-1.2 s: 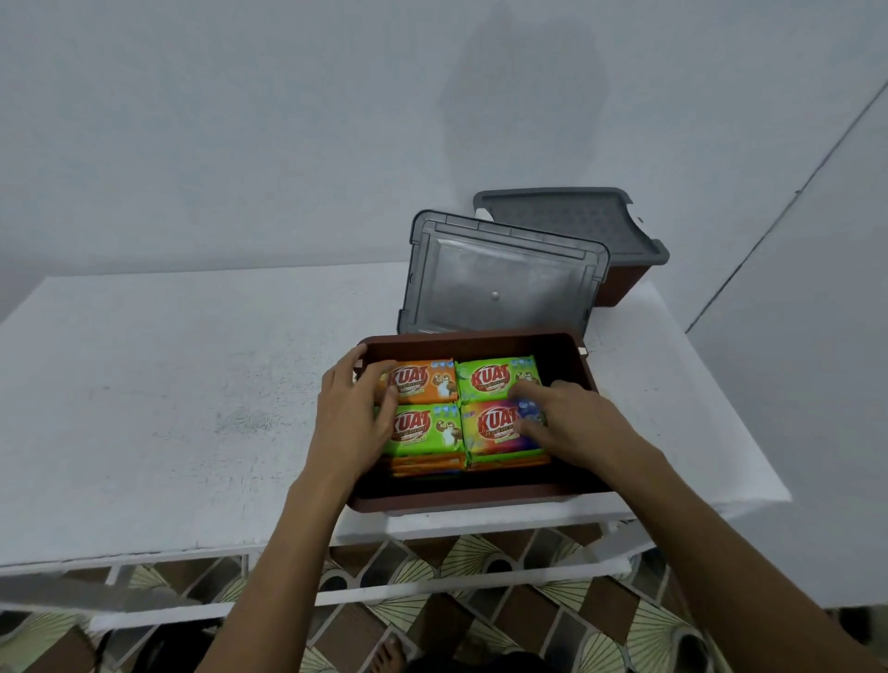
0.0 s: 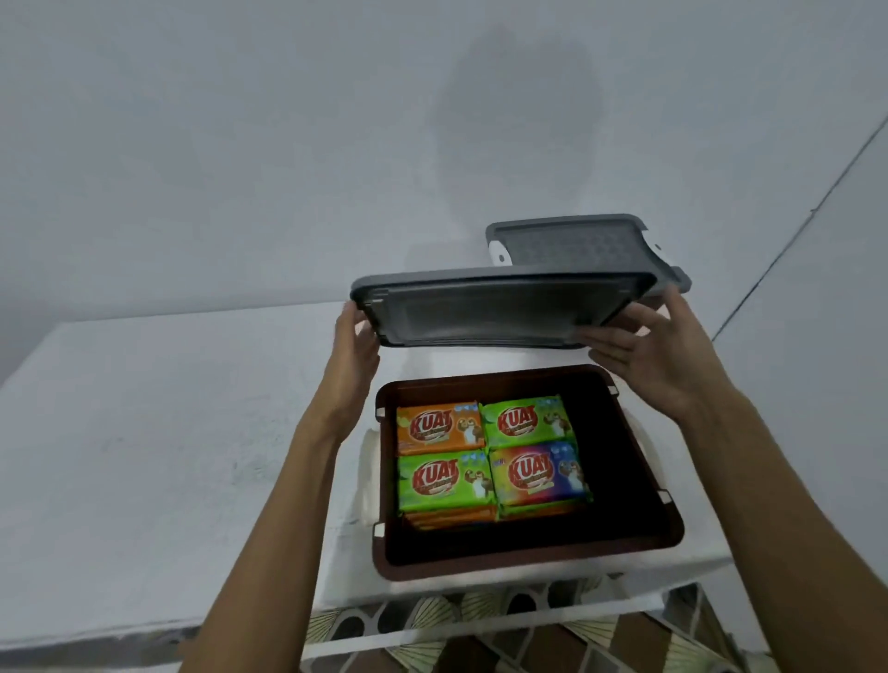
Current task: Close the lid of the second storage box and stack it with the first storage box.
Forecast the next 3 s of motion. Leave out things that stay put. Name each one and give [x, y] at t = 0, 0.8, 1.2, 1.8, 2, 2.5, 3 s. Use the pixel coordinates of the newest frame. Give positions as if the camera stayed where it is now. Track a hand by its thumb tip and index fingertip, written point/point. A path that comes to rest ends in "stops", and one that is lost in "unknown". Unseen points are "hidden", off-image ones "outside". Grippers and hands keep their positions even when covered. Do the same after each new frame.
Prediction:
gray plastic lid: [499, 307] [514, 453] [512, 466] [520, 467] [519, 468] [552, 425] [633, 367]
brown plastic storage box: [516, 469] [516, 469] [516, 469] [516, 469] [530, 569] [561, 516] [642, 447]
left hand: [346, 302]/[386, 307] [395, 476]/[400, 400] [403, 479]/[355, 432] [401, 479]/[380, 433] [405, 475]/[382, 428] [436, 428]/[423, 386] [545, 366]/[518, 337]
right hand: [663, 283]/[600, 302] [631, 446]/[612, 399] [629, 467]/[620, 414] [639, 465]/[640, 413] [634, 453]/[625, 405] [644, 410]/[645, 374] [713, 359]/[716, 331]

